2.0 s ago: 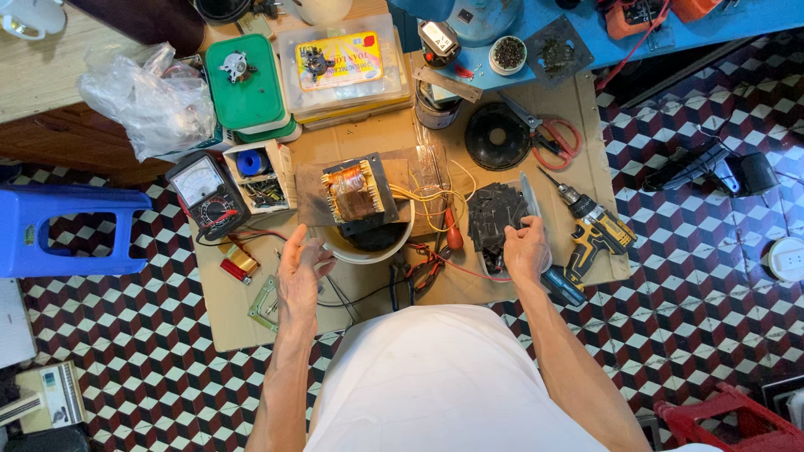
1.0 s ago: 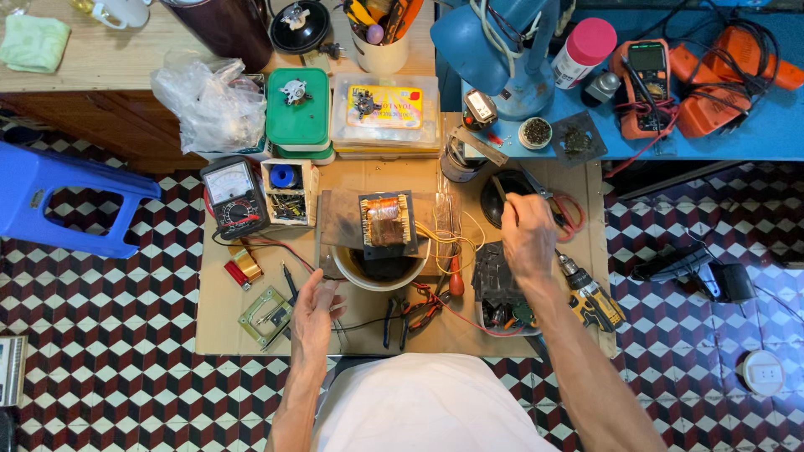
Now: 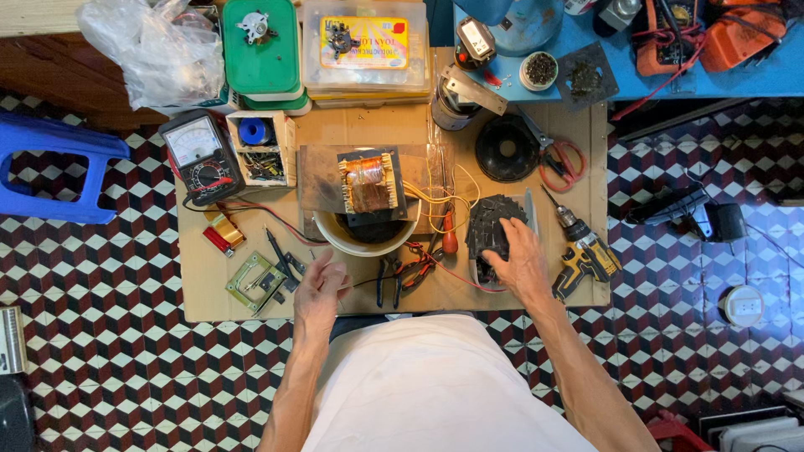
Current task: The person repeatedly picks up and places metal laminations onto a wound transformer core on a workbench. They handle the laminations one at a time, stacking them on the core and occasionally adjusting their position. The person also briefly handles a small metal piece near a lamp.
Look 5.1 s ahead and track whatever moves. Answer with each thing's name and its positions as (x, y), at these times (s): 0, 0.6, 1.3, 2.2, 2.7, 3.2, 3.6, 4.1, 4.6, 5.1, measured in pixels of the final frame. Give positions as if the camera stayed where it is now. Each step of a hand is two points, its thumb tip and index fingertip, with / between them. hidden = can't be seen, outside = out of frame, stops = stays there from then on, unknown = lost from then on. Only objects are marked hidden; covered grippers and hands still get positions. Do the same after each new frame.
E-shaped metal lamination: hidden (494, 238) (453, 253) (424, 187) (434, 184) (420, 184) (414, 185) hidden hidden hidden
E-shaped metal lamination: hidden hidden (447, 269) (287, 278) (294, 258) (314, 249) (328, 227) (343, 216) (333, 205) (348, 198)
left hand: (339, 269)/(333, 255) (417, 296)/(412, 279) (461, 273)/(460, 249) (240, 271)/(300, 237) (273, 261)/(304, 242) (290, 246)/(301, 240) (305, 234)/(316, 218) (314, 214)/(331, 202) (307, 203)/(311, 192) (328, 192)/(329, 188)
right hand: (485, 254)/(504, 219) (515, 250)/(515, 235) (472, 301)/(466, 273) (451, 184)/(438, 184) (458, 184)/(447, 183) (438, 184)/(429, 184) (427, 183)/(422, 184) (416, 189)/(411, 189) (410, 191)/(406, 183) (409, 191)/(409, 184)

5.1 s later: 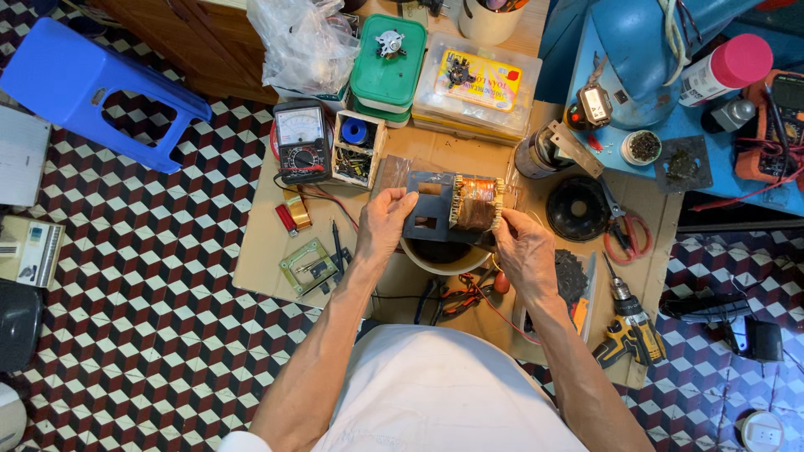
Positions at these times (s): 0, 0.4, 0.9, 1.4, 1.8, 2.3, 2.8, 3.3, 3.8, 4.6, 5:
copper-wound transformer: (476, 206) (475, 205) (483, 208) (495, 203) (493, 203) (482, 205) (489, 204) (467, 208) (466, 204) (476, 206) (476, 206)
bunch of E-shaped laminations: hidden hidden hidden hidden hidden hidden hidden hidden hidden (597, 304) (618, 335)
left hand: (414, 196)/(411, 193) (411, 194)/(411, 192) (415, 195)/(417, 192) (421, 198)/(420, 195) (421, 198)/(420, 196) (429, 192)/(425, 186) (451, 239)/(438, 192) (442, 206)/(439, 200) (440, 198)/(429, 187) (551, 312)/(546, 297) (579, 289)/(561, 265)
right hand: (496, 216)/(494, 210) (494, 219)/(493, 212) (492, 221)/(491, 223) (496, 218)/(494, 216) (493, 220)/(490, 214) (491, 221)/(485, 216) (502, 234)/(495, 228) (492, 220)/(492, 214) (547, 289)/(577, 276) (613, 310)/(608, 309) (639, 342)/(629, 339)

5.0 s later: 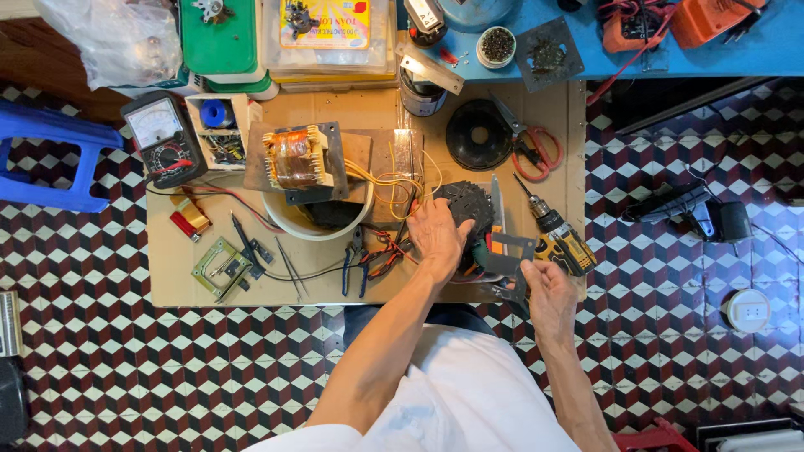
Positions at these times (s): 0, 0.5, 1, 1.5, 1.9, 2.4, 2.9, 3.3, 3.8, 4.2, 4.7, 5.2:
bunch of E-shaped laminations: (509, 262) (521, 271) (454, 252) (448, 242) (477, 246) (396, 269) (349, 297) (332, 287) (402, 255) (399, 250) (437, 241) (451, 232)
bunch of dark metal strips: hidden hidden hidden hidden (376, 269) (248, 209) (225, 217) (225, 217) hidden hidden hidden hidden
E-shaped metal lamination: hidden hidden hidden hidden hidden hidden hidden hidden (233, 222) (260, 178) (251, 186) (222, 187)
left hand: (470, 225)/(446, 204) (470, 224)/(457, 222) (427, 234)/(431, 240) (412, 229)/(418, 238) (377, 263)/(383, 267) (252, 218)/(249, 209) (288, 287)/(295, 271) (294, 277)/(307, 276) (210, 234)/(227, 224) (241, 185)/(249, 182) (229, 192)/(239, 188) (202, 194)/(210, 191)
right hand: (528, 265)/(522, 264) (543, 269)/(535, 269) (502, 241)/(490, 234) (479, 234)/(473, 246) (500, 237)/(496, 238) (419, 254)/(415, 256) (377, 289)/(373, 290) (376, 287)/(370, 290) (433, 255)/(428, 254) (429, 248)/(423, 244) (453, 231)/(460, 258) (466, 233)/(478, 244)

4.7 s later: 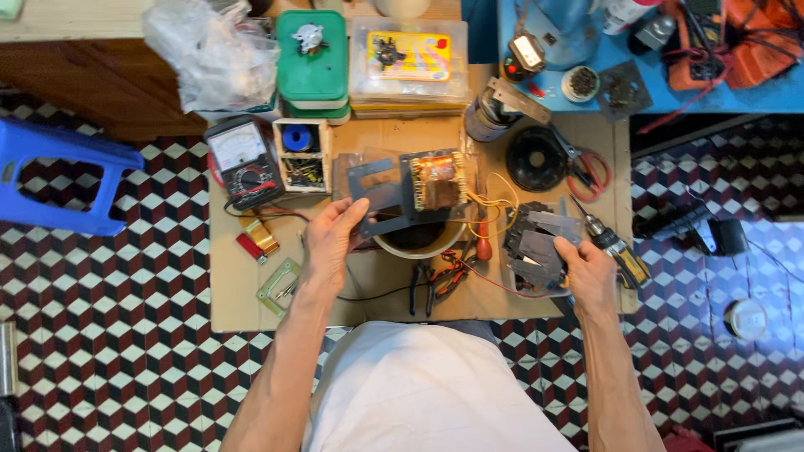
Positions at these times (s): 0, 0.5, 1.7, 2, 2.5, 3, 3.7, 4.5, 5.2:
E-shaped metal lamination: (379, 197) (356, 199) (368, 201) (371, 196) (375, 194) (385, 191) (391, 188) (398, 188) (405, 186)
left hand: (361, 204)/(361, 200) (341, 206)/(341, 202) (350, 209)/(350, 204) (352, 205)/(349, 202) (358, 203)/(358, 199) (369, 197)/(368, 194) (374, 191)/(373, 189) (382, 190)/(381, 189) (409, 213)/(393, 183)
right hand: (558, 238)/(565, 262) (557, 240)/(564, 249) (493, 176)/(483, 170) (490, 175)/(481, 171) (486, 176)/(476, 172) (466, 188)/(461, 179) (463, 205)/(460, 193) stops

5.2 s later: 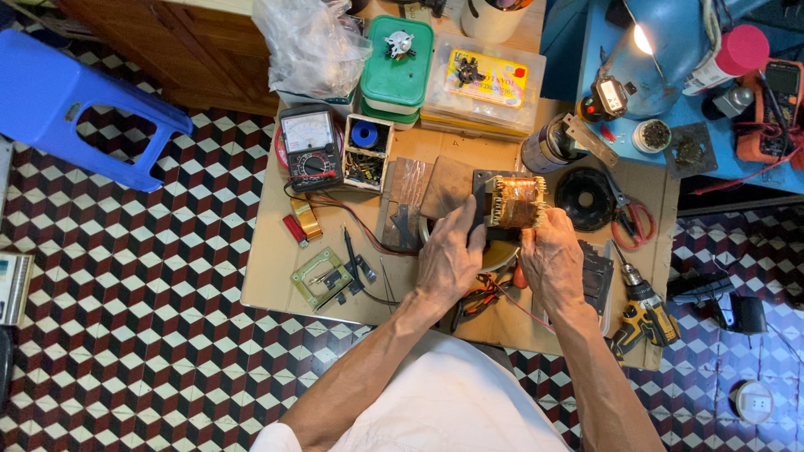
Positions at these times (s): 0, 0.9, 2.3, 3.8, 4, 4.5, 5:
bunch of E-shaped laminations: (595, 276) (581, 267) (635, 293) hidden hidden hidden hidden
E-shaped metal lamination: hidden hidden hidden (630, 242) (655, 250) (644, 223) (638, 238)
E-shaped metal lamination: hidden hidden hidden (482, 309) (463, 302) stops
left hand: (482, 228)/(469, 196) (452, 236)/(439, 222) (627, 303)/(615, 282) (476, 317)/(471, 296) (458, 311)/(453, 294) (461, 307)/(461, 294) (460, 307)/(460, 297)
right hand: (530, 230)/(528, 221) (598, 285)/(620, 287) (682, 265)/(668, 257) (653, 258)/(663, 243) (654, 264)/(669, 263) (652, 245)/(660, 233) (645, 252)/(657, 246)

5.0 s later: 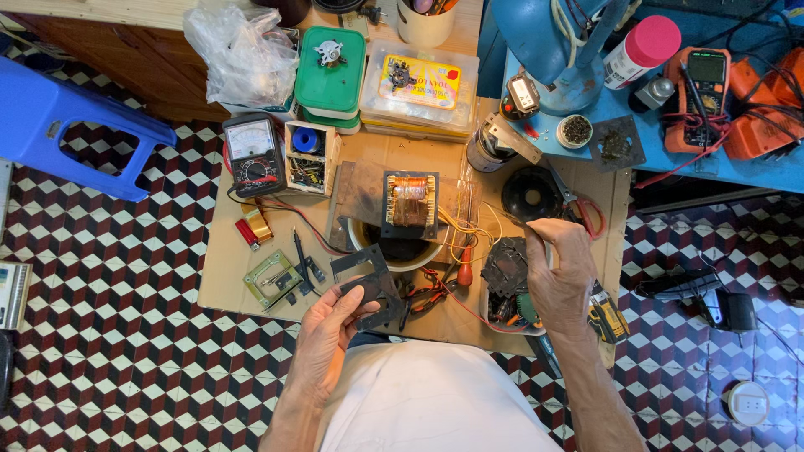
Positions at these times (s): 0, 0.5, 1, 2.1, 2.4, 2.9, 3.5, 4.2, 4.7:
E-shaped metal lamination: (518, 221) (510, 219) (515, 215) (486, 215) (477, 212) (480, 204) (456, 207) (449, 205) hidden
E-shaped metal lamination: (368, 286) (367, 288) (365, 288) (348, 262) (346, 265) (352, 260) (343, 263) (346, 261) (356, 229)
left hand: (356, 291)/(364, 284) (356, 293)/(362, 284) (354, 293)/(361, 284) (329, 258)/(340, 262) (327, 264)/(339, 265) (339, 268)/(347, 262) (327, 266)/(332, 270) (327, 263)/(337, 266) (337, 232)/(342, 233)
right hand: (526, 234)/(534, 227) (527, 238)/(535, 232) (526, 221)/(527, 208) (500, 210)/(498, 215) (499, 212)/(491, 212) (495, 212)/(501, 197) (472, 208)/(467, 201) (458, 207)/(454, 199) (447, 222)/(450, 210)

